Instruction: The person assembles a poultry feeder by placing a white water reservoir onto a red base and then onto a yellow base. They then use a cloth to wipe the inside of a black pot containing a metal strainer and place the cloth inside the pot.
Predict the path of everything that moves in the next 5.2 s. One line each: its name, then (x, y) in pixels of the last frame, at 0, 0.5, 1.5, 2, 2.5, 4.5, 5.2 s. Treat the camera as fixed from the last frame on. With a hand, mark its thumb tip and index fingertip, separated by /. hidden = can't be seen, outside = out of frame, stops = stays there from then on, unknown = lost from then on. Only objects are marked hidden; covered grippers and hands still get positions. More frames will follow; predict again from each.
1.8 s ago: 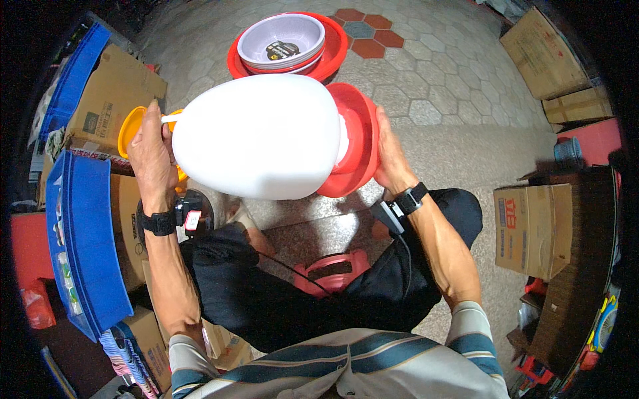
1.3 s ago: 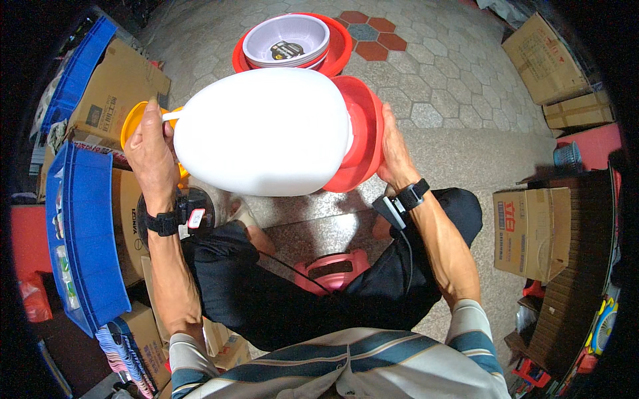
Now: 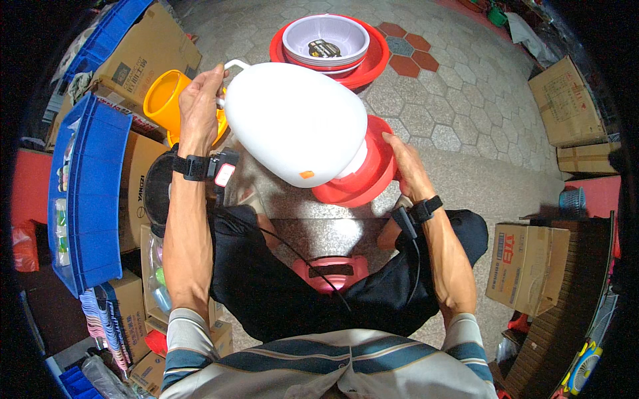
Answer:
white poultry waterer with red base: (310, 133) (308, 109) (329, 61) (344, 37) (356, 44) (343, 51) (346, 49)
left hand: (222, 69)/(230, 72) (210, 72)/(213, 59) (241, 69)/(238, 69) (311, 86)/(315, 85) (304, 98)/(317, 99) (297, 114)/(303, 112) (295, 108)/(303, 110)
right hand: (386, 134)/(378, 139) (381, 134)/(383, 129) (376, 131)/(379, 116) (372, 117)/(380, 100) (414, 109)/(394, 102) (391, 116)/(379, 114) (396, 116)/(377, 112)

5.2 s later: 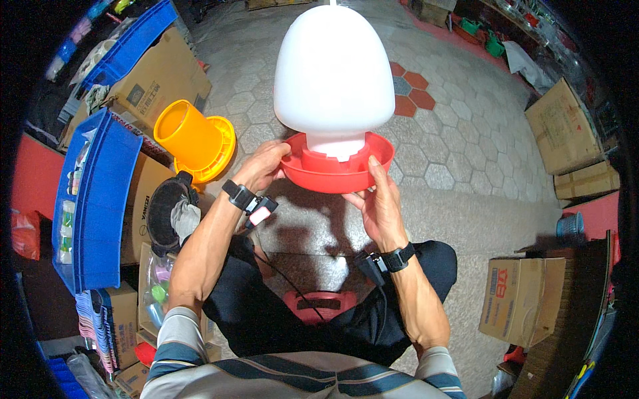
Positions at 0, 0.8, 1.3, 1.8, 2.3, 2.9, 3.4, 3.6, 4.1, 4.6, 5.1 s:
white poultry waterer with red base: (334, 95) (330, 92) (331, 93) (330, 93) (341, 91) (311, 136) (302, 146) (303, 144) (306, 140) (303, 140) (296, 143)
left hand: (289, 150)/(296, 152) (287, 151)/(297, 153) (288, 153)/(300, 155) (288, 154)/(301, 149) (284, 126)/(293, 132) (229, 103)/(246, 103) (230, 122)/(241, 129) (225, 123)/(234, 130) (226, 114)/(233, 116) (228, 113)/(233, 117) (218, 123)/(226, 124)
right hand: (376, 161)/(362, 156) (373, 163)/(360, 155) (372, 164)/(362, 156) (371, 163)/(363, 155) (373, 170)/(372, 156) (367, 185)/(384, 161) (360, 187)/(382, 158) (359, 185)/(383, 157) (362, 185)/(365, 174) (356, 189)/(359, 177) (346, 185)/(354, 170)

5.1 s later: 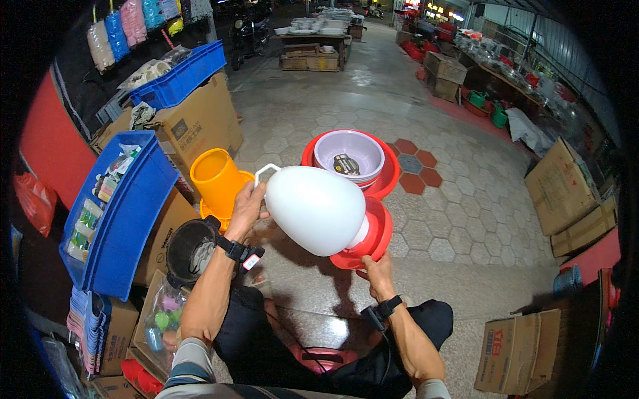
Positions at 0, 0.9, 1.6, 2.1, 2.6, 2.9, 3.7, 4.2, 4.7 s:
white poultry waterer with red base: (324, 213) (214, 145) (259, 183) (264, 185) (296, 163) (283, 161) (193, 131) (190, 138) (188, 138)
left hand: (262, 184)/(267, 185) (171, 115)/(169, 121) (229, 129)/(227, 135) (228, 127)/(231, 132) (275, 208)/(282, 217) (270, 215)/(278, 216) (203, 177)/(206, 174) (197, 177)/(199, 187) (199, 183)/(207, 190)
right hand: (362, 255)/(369, 242) (302, 257)/(303, 249) (323, 226)/(321, 228) (324, 231)/(320, 232) (338, 220)/(334, 217) (332, 216)/(323, 216) (308, 259)/(311, 258) (308, 266)/(311, 261) (316, 266)/(320, 261)

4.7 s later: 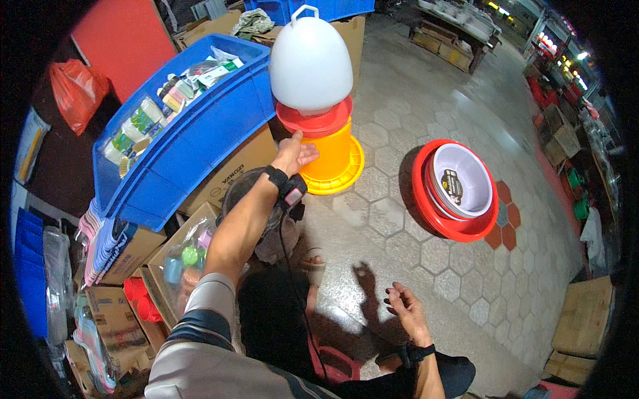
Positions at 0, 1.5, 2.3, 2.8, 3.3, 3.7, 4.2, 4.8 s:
left hand: (300, 130)/(304, 140) (248, 191)/(255, 192) (278, 196)/(281, 200) (275, 197)/(280, 202) (272, 192)/(269, 206) (274, 199)/(275, 202) (289, 203)/(290, 209) (288, 193)/(290, 201)
right hand: (392, 295)/(393, 285) (448, 305)/(452, 293) (445, 310)/(453, 296) (448, 304)/(448, 295) (447, 302)/(445, 294) (442, 301)/(447, 290) (446, 303)/(447, 292) (451, 304)/(444, 296)

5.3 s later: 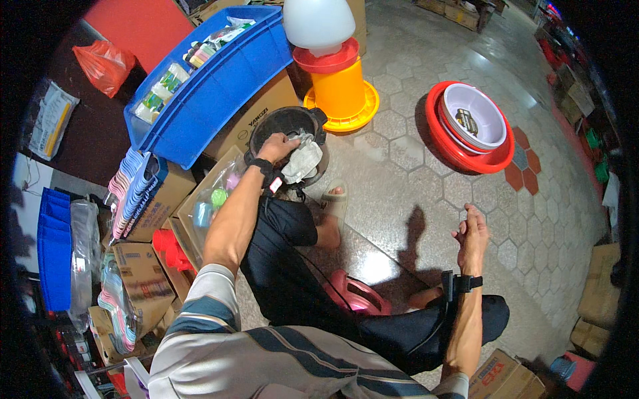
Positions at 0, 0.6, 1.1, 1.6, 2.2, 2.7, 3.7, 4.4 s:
grey-white cloth: (303, 160) (305, 159) (316, 135) (402, 163) (443, 192) (434, 195) (428, 192) (425, 182)
left hand: (299, 142)/(285, 146) (304, 155)/(296, 145) (311, 120)/(313, 117) (403, 150)/(406, 141) (446, 195)/(440, 181) (436, 189)/(419, 183) (445, 161)/(443, 152) (439, 149)/(435, 146)
right hand: (471, 210)/(465, 206) (466, 211)/(460, 207) (455, 204)/(449, 200) (440, 177)/(415, 176) (470, 184)/(450, 174) (462, 182)/(445, 177) (454, 189)/(431, 184) (451, 185)/(435, 182)

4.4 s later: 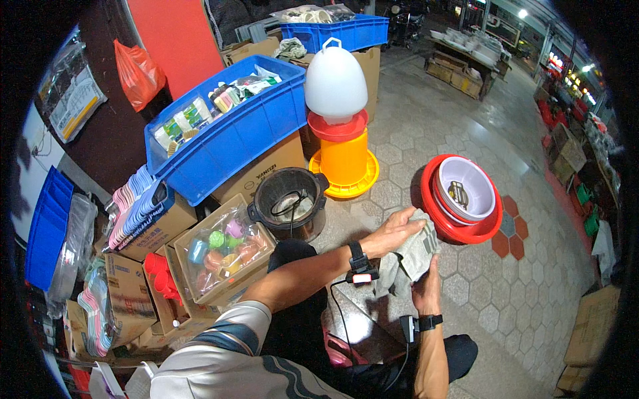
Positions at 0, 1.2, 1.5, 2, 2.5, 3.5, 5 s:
grey-white cloth: (411, 253) (422, 269) (424, 269) (427, 260) (380, 264) (397, 276) (367, 301)
black pot with side handles: (289, 202) (289, 202) (289, 202) (289, 202) (289, 202) (289, 201) (348, 246)
left hand: (426, 225)/(424, 221) (437, 254)/(436, 245) (431, 251)/(421, 225) (436, 268)/(437, 234) (394, 251)/(390, 236) (317, 217)/(311, 210) (369, 280)/(370, 283)
right hand: (435, 256)/(421, 253) (438, 262)/(422, 256) (443, 261)/(430, 254) (462, 262)/(444, 254) (407, 242)/(390, 244) (421, 259)/(404, 258) (379, 287)/(371, 286)

